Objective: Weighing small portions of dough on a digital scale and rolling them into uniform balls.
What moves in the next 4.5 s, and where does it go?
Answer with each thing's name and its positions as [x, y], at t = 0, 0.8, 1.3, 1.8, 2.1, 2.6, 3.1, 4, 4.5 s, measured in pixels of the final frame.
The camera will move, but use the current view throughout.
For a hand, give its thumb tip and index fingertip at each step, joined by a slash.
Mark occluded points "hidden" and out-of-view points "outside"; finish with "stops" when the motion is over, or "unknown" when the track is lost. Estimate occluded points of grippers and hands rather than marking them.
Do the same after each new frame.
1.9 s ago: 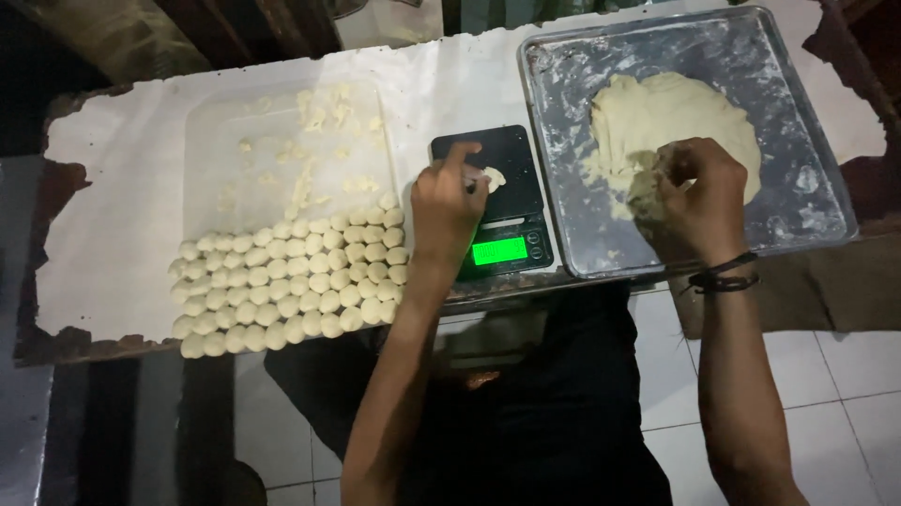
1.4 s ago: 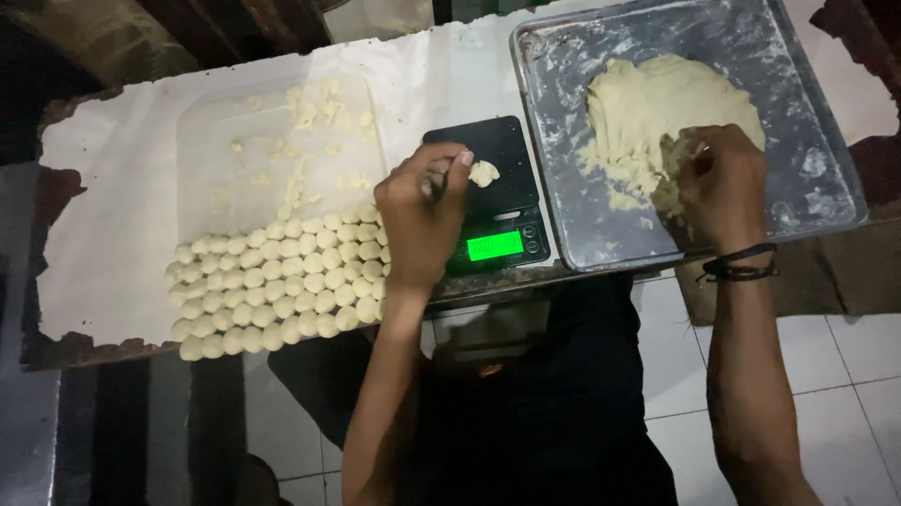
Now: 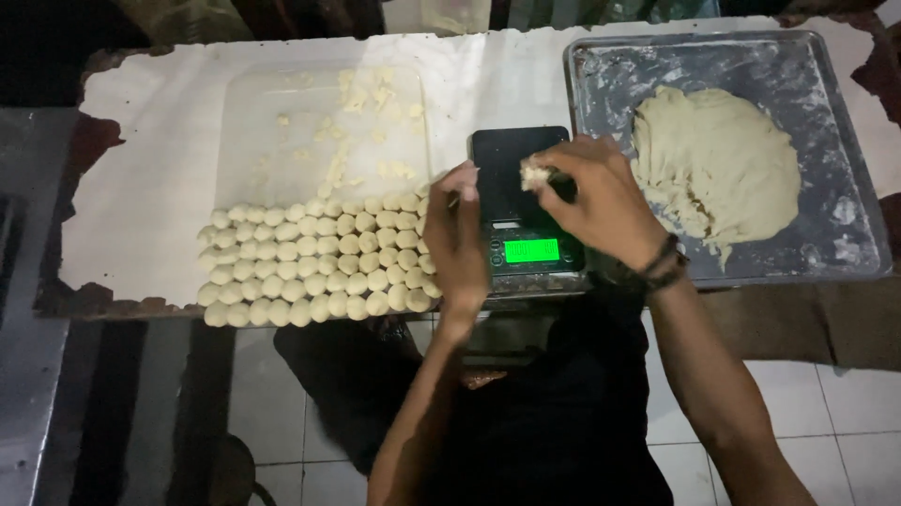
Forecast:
left hand: [464, 186]/[475, 165] [433, 250]/[511, 179] [480, 239]/[534, 192] [448, 325]/[512, 248] [484, 206]/[518, 165] [528, 147]/[533, 128] [519, 360]/[515, 348] [470, 333]/[467, 332] [467, 334]/[464, 333]
right hand: [533, 198]/[528, 167] [480, 353]/[449, 262] [472, 456]/[421, 334] [473, 398]/[450, 335] [535, 277]/[536, 202] [770, 211]/[774, 208] [718, 188]/[711, 181] [563, 151]/[569, 133] [536, 144]/[531, 142]

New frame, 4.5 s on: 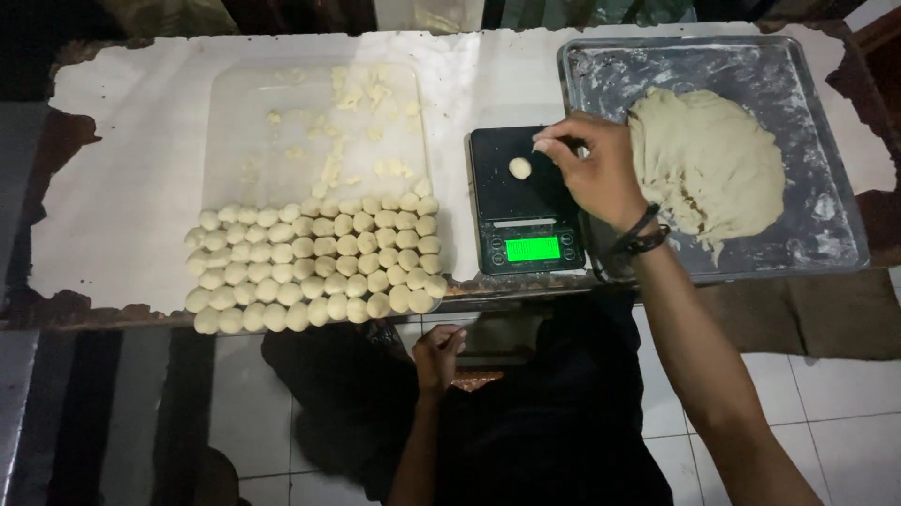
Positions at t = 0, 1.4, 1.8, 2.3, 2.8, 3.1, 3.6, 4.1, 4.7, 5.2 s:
small dough ball: [520, 167] [530, 242] [556, 248] [566, 185] [550, 197] [550, 197] [550, 197] [549, 198] [534, 203] [384, 179]
left hand: [464, 331]/[461, 330] [533, 238]/[532, 223] [538, 244]/[550, 225] [541, 262]/[514, 205] [496, 347]/[503, 343] [478, 342]/[480, 338] [474, 338]/[463, 343] [461, 334]/[464, 333] [467, 336]/[457, 338] [463, 338]/[460, 341]
right hand: [541, 136]/[537, 134] [539, 252]/[538, 241] [577, 243]/[572, 201] [570, 199]/[569, 170] [582, 139]/[583, 123] [617, 145]/[609, 150] [576, 164]/[587, 150] [560, 189]/[552, 166] [537, 211]/[533, 190] [396, 186]/[390, 175]

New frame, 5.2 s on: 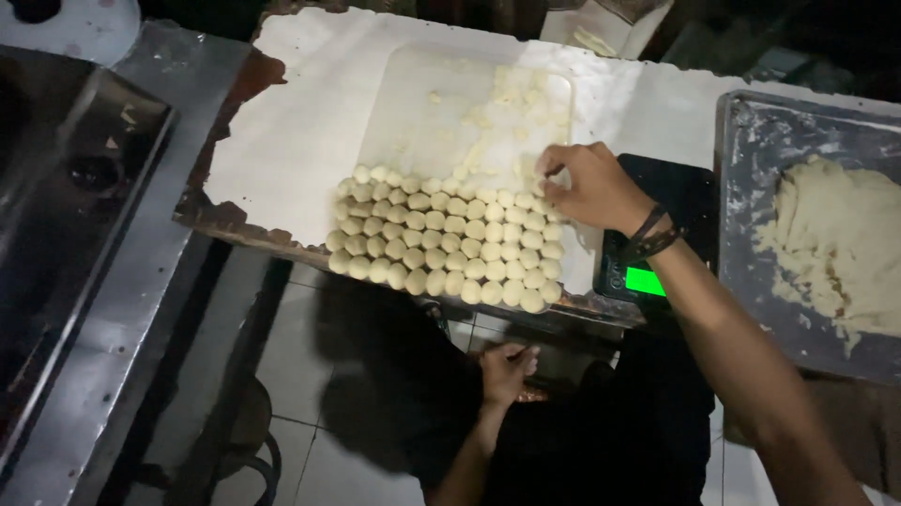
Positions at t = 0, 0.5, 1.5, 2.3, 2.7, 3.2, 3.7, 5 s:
small ragged dough piece: hidden hidden hidden hidden outside [821, 231] [811, 208] [677, 179]
left hand: [537, 349]/[532, 351] [538, 346]/[530, 344] [816, 406]/[823, 371] [859, 421]/[818, 361] [885, 340]/[865, 306] [810, 239]/[780, 222] [779, 215]/[774, 202] [663, 178]/[667, 162]
right hand: [547, 185]/[543, 173] [588, 197]/[582, 173] [834, 284]/[847, 248] [882, 299]/outside outside [828, 281]/[864, 209] [810, 249]/[884, 177] [709, 193]/[705, 181]

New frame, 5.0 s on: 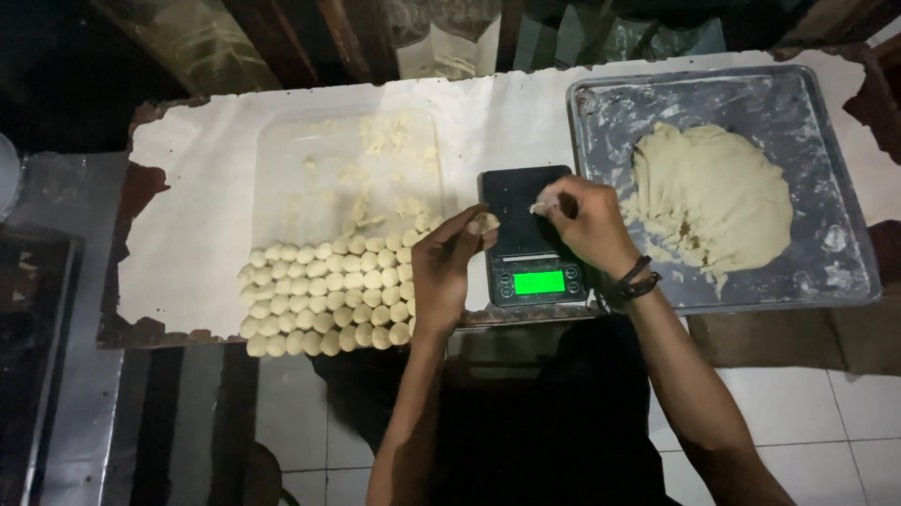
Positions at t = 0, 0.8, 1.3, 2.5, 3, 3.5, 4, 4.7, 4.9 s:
small ragged dough piece: [486, 222] [542, 201] [539, 206] [541, 214] stops
left hand: [476, 223]/[482, 204] [539, 205]/[549, 186] [549, 213]/[548, 196] [557, 196]/[546, 206] [530, 195]/[524, 198] [565, 213]/[560, 201] [544, 204]/[550, 184] [558, 193]/[555, 183] [563, 194]/[558, 183]
right hand: [546, 204]/[537, 197] [561, 201]/[557, 189] [548, 209]/[556, 190] [710, 235]/[722, 229] [724, 198]/[721, 200] [558, 219]/[568, 210] [666, 216]/[670, 201] [706, 226]/[713, 227] [699, 211]/[709, 212]

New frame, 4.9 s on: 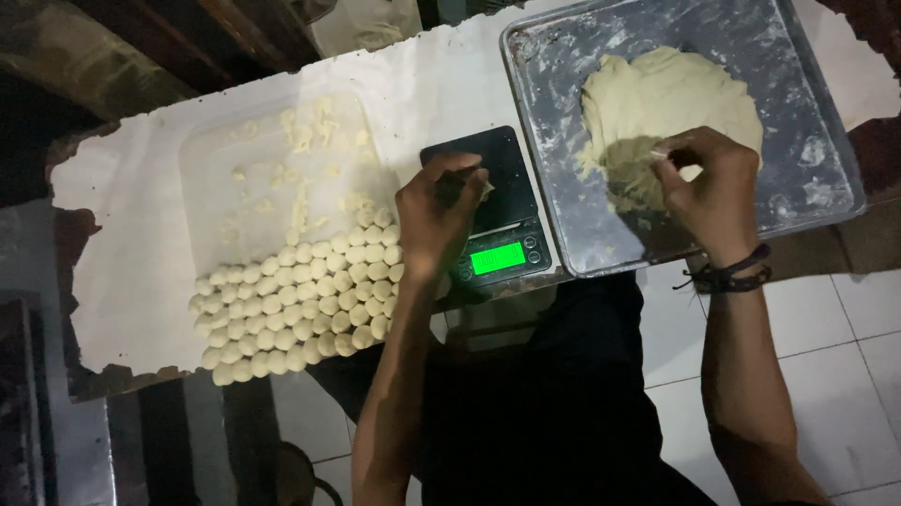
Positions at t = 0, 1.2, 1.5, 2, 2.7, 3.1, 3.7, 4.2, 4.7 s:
left hand: [483, 172]/[478, 159] [477, 191]/[481, 176] [491, 181]/[488, 177] [475, 174]/[475, 162] [416, 195]/[418, 195] [423, 197]/[425, 198] [558, 213]/[554, 179] [560, 234]/[568, 210] [488, 223]/[496, 218]
right hand: [645, 158]/[655, 157] [578, 176]/[589, 178] [624, 181]/[644, 191] [663, 165]/[663, 168] [660, 163]/[669, 172] [661, 165]/[665, 159] [612, 194]/[609, 178] [563, 213]/[568, 204] [509, 217]/[507, 202]

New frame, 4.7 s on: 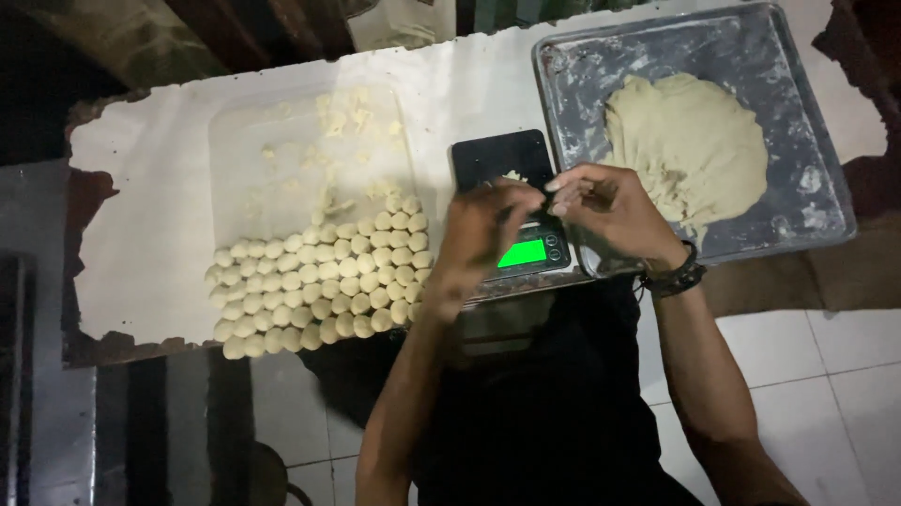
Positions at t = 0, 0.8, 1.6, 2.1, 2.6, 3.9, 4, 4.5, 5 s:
small ragged dough piece: [512, 179] [512, 179] [512, 179] [512, 179] [512, 179] [512, 179] [512, 179] [509, 185] [497, 190]
left hand: [533, 207]/[541, 203] [527, 183]/[528, 172] [522, 172]/[516, 169] [488, 181]/[483, 181] [483, 184]/[477, 183] [539, 198]/[533, 185] [539, 203]/[535, 188] [490, 204]/[488, 195] [456, 185]/[468, 163]
right hand: [553, 204]/[552, 189] [627, 177]/[629, 176] [682, 177]/[693, 178] [671, 163]/[673, 167] [696, 171]/[680, 157] [676, 164]/[677, 173] [652, 173]/[649, 173] [519, 202]/[520, 170] [496, 207]/[500, 187]

